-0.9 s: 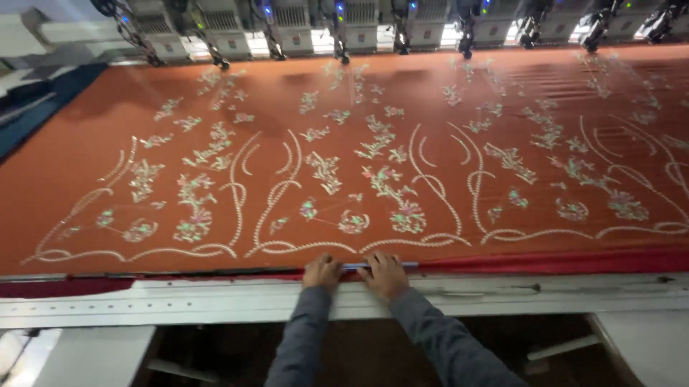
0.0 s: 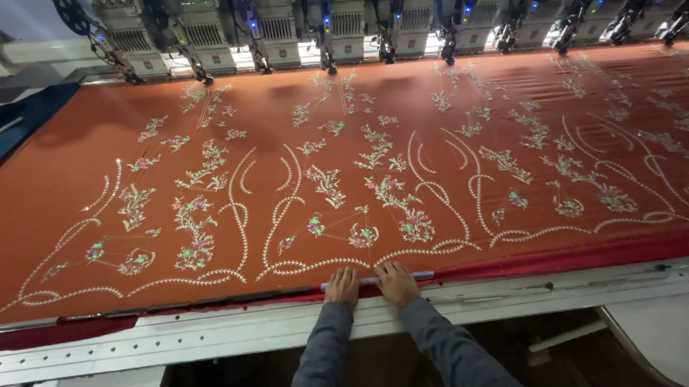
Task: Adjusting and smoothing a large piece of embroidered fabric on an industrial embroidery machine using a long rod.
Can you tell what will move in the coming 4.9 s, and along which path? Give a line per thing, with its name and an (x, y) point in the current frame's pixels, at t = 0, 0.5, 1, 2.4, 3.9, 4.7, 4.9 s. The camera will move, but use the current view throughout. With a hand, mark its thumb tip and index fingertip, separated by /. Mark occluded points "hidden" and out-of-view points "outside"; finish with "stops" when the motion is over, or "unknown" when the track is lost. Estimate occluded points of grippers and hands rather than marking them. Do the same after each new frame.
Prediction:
blue fabric clamp strip: (377, 281) (369, 277) (384, 309) stops
black fabric clamp strip: (253, 298) (253, 298) (253, 298) (260, 296) (269, 318) stops
black fabric clamp strip: (121, 313) (121, 313) (121, 313) (121, 313) (162, 305) (195, 300) (204, 294)
left hand: (356, 277)/(359, 266) (347, 269)/(342, 264) (322, 289)/(315, 282) (256, 292)/(257, 283) (156, 310)/(158, 302) (171, 302)/(176, 287) (176, 296)/(182, 284)
right hand: (371, 281)/(376, 270) (366, 278)/(368, 270) (354, 319)/(361, 295) (264, 293)/(282, 285) (146, 310)/(171, 296) (181, 303)/(201, 291) (184, 294)/(206, 286)

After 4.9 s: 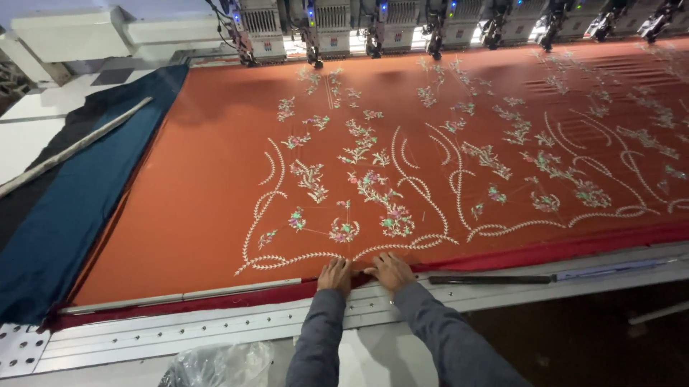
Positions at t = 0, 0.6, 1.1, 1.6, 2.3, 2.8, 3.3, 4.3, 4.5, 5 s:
black fabric clamp strip: (361, 273) (357, 304) (331, 332) (331, 318) stops
white fabric clamp strip: (242, 288) (242, 288) (229, 300) (235, 299) (250, 292) (256, 289) (253, 289) (243, 247) (237, 283) (241, 328)
left hand: (348, 273)/(351, 262) (325, 274)/(315, 277) (238, 301)/(236, 297) (243, 303)/(240, 295) (253, 292)/(253, 291) (259, 294)/(264, 284) (254, 293)/(256, 292) (244, 305)/(254, 294) (227, 298)/(231, 289) (166, 314)/(168, 311)
right hand: (364, 271)/(377, 264) (349, 304)/(357, 293) (290, 316)/(301, 299) (247, 306)/(260, 292) (267, 282)/(270, 283) (270, 285)/(271, 280) (266, 284)/(267, 280) (256, 257)/(262, 255) (246, 284)/(238, 279) (228, 340)/(241, 321)

